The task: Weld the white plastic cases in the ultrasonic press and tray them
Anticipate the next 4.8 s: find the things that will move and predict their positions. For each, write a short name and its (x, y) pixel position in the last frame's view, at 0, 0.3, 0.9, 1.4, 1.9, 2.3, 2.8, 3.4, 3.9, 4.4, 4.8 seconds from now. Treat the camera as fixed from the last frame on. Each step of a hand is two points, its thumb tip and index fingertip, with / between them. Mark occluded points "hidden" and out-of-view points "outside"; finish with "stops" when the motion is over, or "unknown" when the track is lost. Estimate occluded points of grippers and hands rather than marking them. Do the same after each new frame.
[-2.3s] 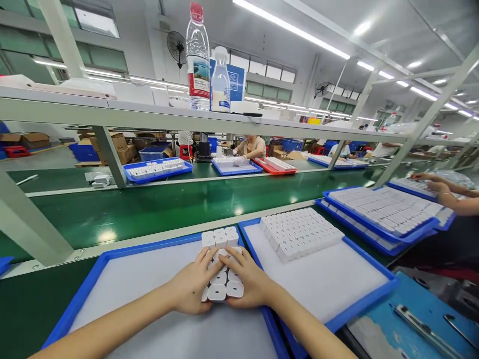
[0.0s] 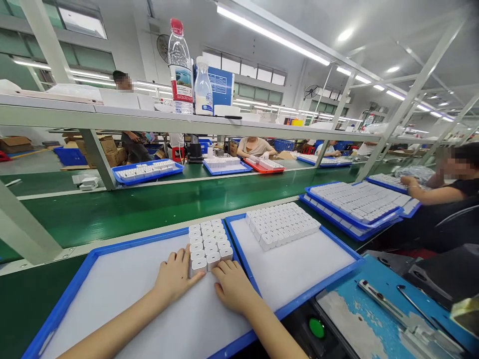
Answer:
bunch of white plastic cases: (210, 250) (220, 248) stops
bunch of white plastic cases: (262, 227) (262, 227) (262, 227) (262, 227) (266, 227) (264, 236) (264, 236) (265, 236) (267, 236) (319, 262) outside
left hand: (203, 269)/(191, 247) (197, 275)/(191, 246) (183, 269)/(183, 248) (258, 205)/(252, 206) unknown
right hand: (217, 284)/(212, 275) (217, 285)/(214, 276) (233, 269)/(228, 267) (268, 250)/(281, 242) (265, 244)/(279, 238) (265, 257)/(281, 248) (264, 255)/(278, 245) (261, 255)/(283, 239) (266, 256)/(279, 245) (319, 291)/(340, 280) outside

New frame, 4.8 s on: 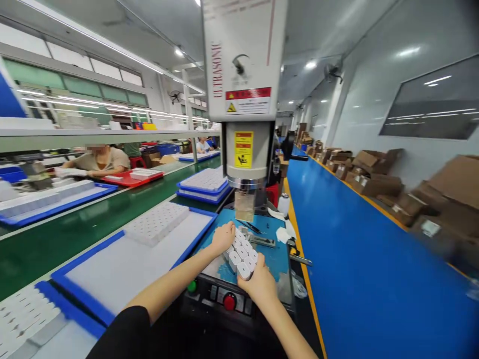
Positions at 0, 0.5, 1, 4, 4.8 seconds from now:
bunch of white plastic cases: (242, 253) (259, 261) stops
left hand: (233, 227)/(233, 229) (242, 240)/(240, 238) (236, 245)/(231, 233) (235, 236)/(242, 233) (232, 236)/(238, 231)
right hand: (242, 277)/(254, 259) (270, 280)/(273, 257) unknown

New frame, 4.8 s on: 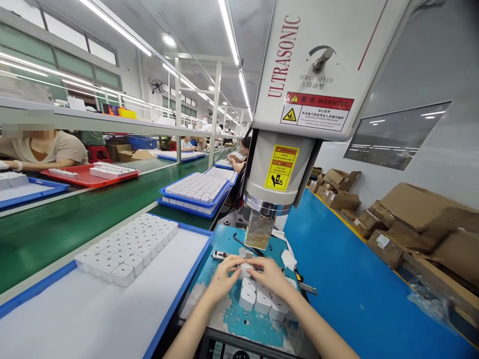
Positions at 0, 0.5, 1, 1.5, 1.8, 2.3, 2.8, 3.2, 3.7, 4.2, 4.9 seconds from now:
white plastic case: (245, 269) (244, 271) (253, 258) (252, 257) (248, 257) (246, 258) (248, 258) (248, 258) stops
left hand: (242, 268)/(247, 261) (239, 268)/(243, 265) (236, 263)/(238, 256) (236, 263)/(238, 260) (236, 263)/(238, 261) (235, 265)/(239, 262) (234, 264)/(236, 266) (231, 275)/(232, 279) (213, 316)/(218, 306) (208, 324)/(218, 304) (215, 315)/(220, 307)
right hand: (249, 267)/(242, 262) (248, 271)/(242, 264) (261, 258)/(256, 254) (259, 256)/(254, 252) (253, 258)/(248, 255) (253, 259)/(247, 260) (255, 260)/(248, 261) (258, 261)/(249, 260) (266, 269)/(254, 266) (282, 356)/(277, 338) (289, 357)/(289, 343)

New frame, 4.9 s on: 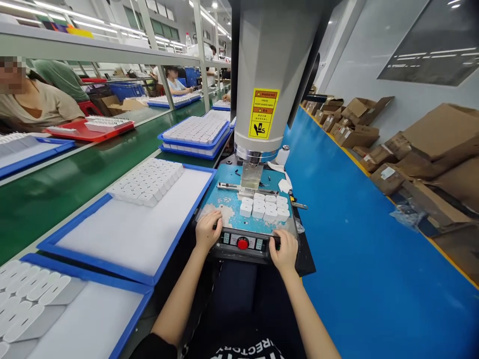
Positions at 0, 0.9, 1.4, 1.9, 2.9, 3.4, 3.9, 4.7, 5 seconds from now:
white plastic case: (246, 185) (246, 185) (247, 184) (243, 180) (213, 193) stops
white plastic case: (247, 201) (247, 194) (257, 187) (260, 182) (246, 187) (246, 187) (246, 184) (245, 181) (224, 201)
white plastic case: (245, 209) (245, 209) (245, 209) (245, 209) (245, 209) (245, 209) (243, 210) (269, 186) (252, 185)
left hand: (220, 220)/(224, 216) (242, 196)/(246, 189) (245, 185)/(248, 179) (247, 180)/(241, 181) (215, 206)/(210, 199) (214, 219)/(218, 217) (216, 211)/(219, 212) (247, 179)/(238, 176) (229, 199)/(221, 197)
right hand: (273, 238)/(274, 232) (269, 210)/(264, 203) (264, 188)/(261, 188) (265, 184)/(262, 184) (264, 199)/(263, 200) (263, 225)/(259, 222) (248, 210)/(248, 213) (274, 188)/(271, 189) (257, 183)/(254, 187)

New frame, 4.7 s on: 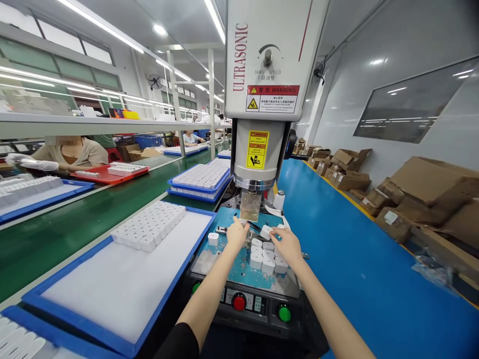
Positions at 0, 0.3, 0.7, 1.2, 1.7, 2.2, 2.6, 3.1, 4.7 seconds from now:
white plastic case: (244, 225) (223, 247) (210, 245) stops
white plastic case: (266, 232) (250, 230) (243, 231) (243, 232) (243, 232) (243, 232) (243, 232) hidden (207, 253)
white plastic case: (256, 260) (256, 260) (256, 260) (256, 260) (256, 260) (254, 260) (255, 268) (268, 248) (248, 230)
left hand: (246, 224)/(238, 220) (228, 245)/(221, 242) (215, 245)/(208, 240) (208, 266)/(211, 256) (208, 270)/(214, 265) (209, 263)/(214, 261) (241, 237)/(241, 233) unknown
right hand: (272, 234)/(269, 236) (255, 228)/(253, 232) (249, 230)/(248, 235) (259, 249)/(257, 250) (263, 282)/(257, 279) (262, 262)/(256, 261) (264, 272)/(258, 271) (275, 253)/(271, 250) (252, 230)/(249, 229)

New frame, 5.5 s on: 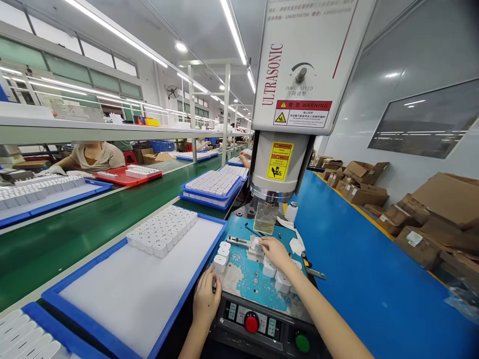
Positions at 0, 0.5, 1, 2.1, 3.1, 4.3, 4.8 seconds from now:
white plastic case: (257, 243) (257, 244) (258, 245) hidden (256, 237) (217, 271) (217, 271)
white plastic case: (282, 283) (282, 283) (282, 283) (279, 279) (292, 295) (260, 244) (258, 244)
left hand: (217, 281)/(219, 278) (217, 280)/(220, 278) (216, 281)/(218, 281) (219, 285)/(221, 285) (258, 237)/(248, 233) (220, 276)/(211, 266) (215, 287)/(215, 283)

